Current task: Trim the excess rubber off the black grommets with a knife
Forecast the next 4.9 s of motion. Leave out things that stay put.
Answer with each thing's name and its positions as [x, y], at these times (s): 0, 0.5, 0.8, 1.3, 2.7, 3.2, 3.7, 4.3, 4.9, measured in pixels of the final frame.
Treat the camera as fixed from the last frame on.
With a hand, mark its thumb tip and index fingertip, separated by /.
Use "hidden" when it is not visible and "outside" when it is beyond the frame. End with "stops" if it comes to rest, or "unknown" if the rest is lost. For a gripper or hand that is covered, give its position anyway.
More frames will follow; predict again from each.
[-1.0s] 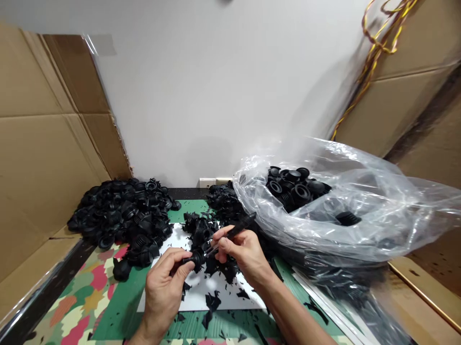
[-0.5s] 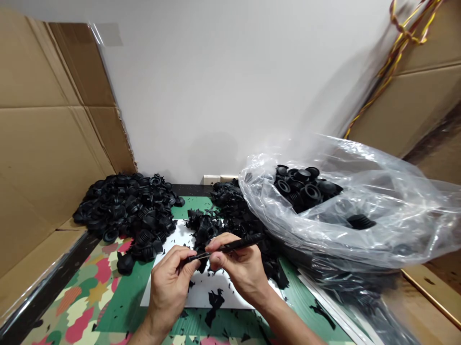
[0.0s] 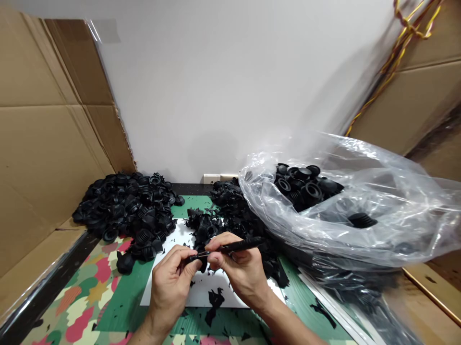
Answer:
black craft knife: [234, 247] [231, 251] [238, 255] [234, 242] [220, 244] stops
black ribbed rubber grommet: [196, 260] [196, 260] [201, 262] [198, 263] [197, 255] [197, 253] [197, 256] [203, 254] [205, 251]
left hand: [198, 258]/[198, 258] [199, 259]/[199, 260] [201, 261]/[203, 263] [199, 261]/[200, 262] [197, 258]/[197, 249] [197, 256]/[199, 250] [200, 259]/[198, 251] [198, 255]/[205, 253] [199, 249]/[204, 260]
right hand: [210, 254]/[210, 253] [207, 256]/[206, 259] [217, 248]/[212, 255] [211, 251]/[212, 252] [198, 257]/[206, 259] [199, 255]/[207, 259] [201, 259]/[205, 261] [201, 251]/[208, 255] [207, 255]/[208, 258]

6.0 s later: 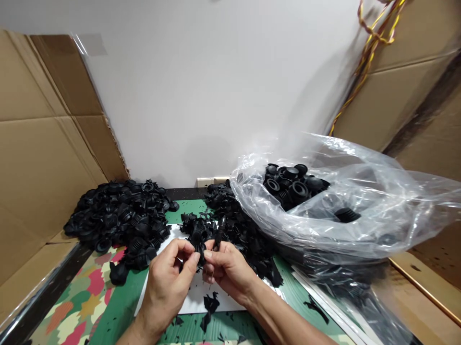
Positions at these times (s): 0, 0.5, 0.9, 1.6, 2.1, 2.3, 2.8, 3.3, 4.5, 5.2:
left hand: [195, 253]/[194, 258] [191, 254]/[200, 257] [190, 257]/[191, 273] [193, 247]/[195, 260] [195, 253]/[194, 255] [195, 252]/[192, 252] [192, 250]/[191, 239] [196, 258]/[194, 241] [195, 260]/[193, 249] [193, 261]/[193, 248]
right hand: [203, 253]/[209, 254] [200, 254]/[206, 255] [201, 263]/[203, 268] [201, 251]/[206, 254] [200, 251]/[206, 256] [202, 251]/[207, 254] [201, 252]/[202, 257] [204, 246]/[208, 254] [199, 247]/[201, 256] [206, 239]/[207, 244]

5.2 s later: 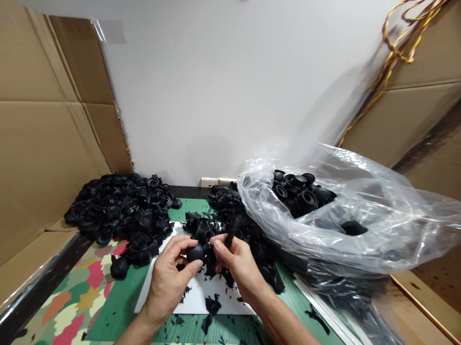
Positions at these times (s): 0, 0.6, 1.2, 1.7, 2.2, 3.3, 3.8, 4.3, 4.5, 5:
black craft knife: [228, 243] [239, 246] [238, 255] [238, 238] [238, 247] [233, 243] [231, 233] [268, 216] [275, 223] [316, 250]
black ribbed rubber grommet: [195, 254] [195, 252] [194, 254] [191, 255] [194, 255] [194, 261] [197, 236] [200, 213] [212, 177] [278, 167]
left hand: [197, 259]/[198, 246] [200, 260]/[199, 246] [209, 261]/[202, 248] [198, 264]/[194, 245] [201, 260]/[197, 245] [202, 262]/[195, 247] unknown
right hand: [214, 238]/[212, 244] [213, 254]/[213, 248] [210, 262]/[209, 257] [220, 246]/[219, 250] [211, 255]/[211, 252] [214, 250]/[214, 249] [212, 242]/[213, 240] [256, 236]/[242, 239] [267, 254]/[249, 247] [301, 258]/[281, 262]

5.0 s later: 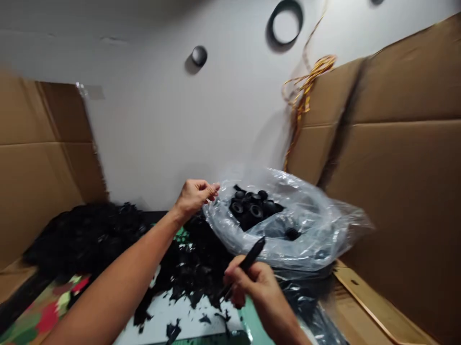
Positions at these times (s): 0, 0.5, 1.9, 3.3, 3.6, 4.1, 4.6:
black craft knife: [246, 263] [218, 256] [196, 255] [191, 262] [202, 250] [198, 257] [195, 259]
black ribbed rubber grommet: hidden [142, 304] [165, 266] [163, 267] [158, 259] [162, 261] [163, 262]
left hand: [217, 188]/[213, 197] [152, 278]/[151, 284] [169, 265]/[163, 276] [165, 265]/[158, 274] [159, 261]/[153, 263] [162, 262]/[160, 266] [168, 267]/[164, 265]
right hand: [229, 270]/[226, 279] [204, 255]/[203, 274] [177, 257]/[177, 261] [179, 261]/[176, 269] [187, 250]/[187, 256] [177, 258]/[177, 261] [175, 259]/[176, 261]

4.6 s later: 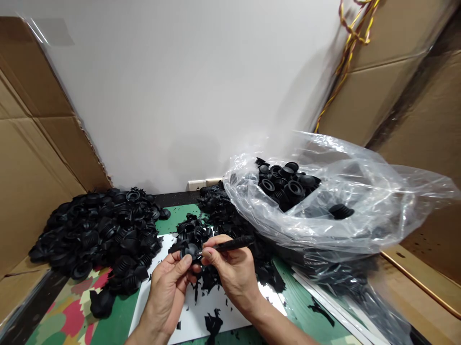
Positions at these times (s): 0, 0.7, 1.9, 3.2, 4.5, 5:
black craft knife: [229, 245] [241, 233] [234, 236] [230, 243] [237, 234] [230, 246]
black ribbed rubber grommet: [190, 252] [191, 255] [208, 275] [190, 258] stops
left hand: [196, 256]/[189, 252] [195, 257]/[187, 258] [213, 274]/[200, 276] [194, 260]/[180, 270] [196, 264]/[181, 266] [196, 263]/[182, 267]
right hand: [205, 248]/[205, 249] [225, 229]/[223, 236] [219, 234]/[215, 240] [207, 250]/[206, 248] [219, 235]/[217, 237] [207, 251]/[206, 249]

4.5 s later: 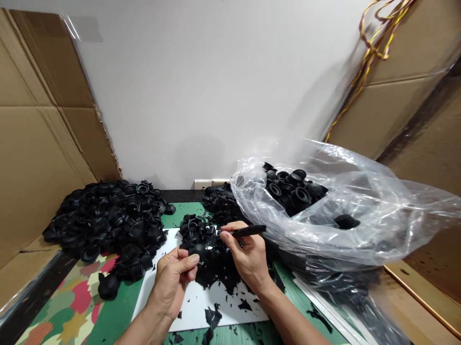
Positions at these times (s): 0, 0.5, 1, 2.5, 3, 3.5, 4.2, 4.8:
black craft knife: [242, 232] [235, 242] [227, 256] [236, 248] [235, 244] [228, 257] [218, 241] [218, 243]
left hand: [200, 256]/[186, 257] [201, 255]/[187, 258] [206, 260]/[190, 266] [202, 258]/[189, 262] [200, 256]/[188, 261] [204, 259]/[191, 264] [201, 251]/[190, 257] [202, 252]/[194, 253]
right hand: [225, 231]/[223, 233] [213, 245]/[211, 242] [210, 251]/[203, 252] [221, 242]/[214, 243] [213, 246]/[210, 246] [214, 249]/[208, 251] [212, 243]/[209, 250] [211, 248]/[208, 258]

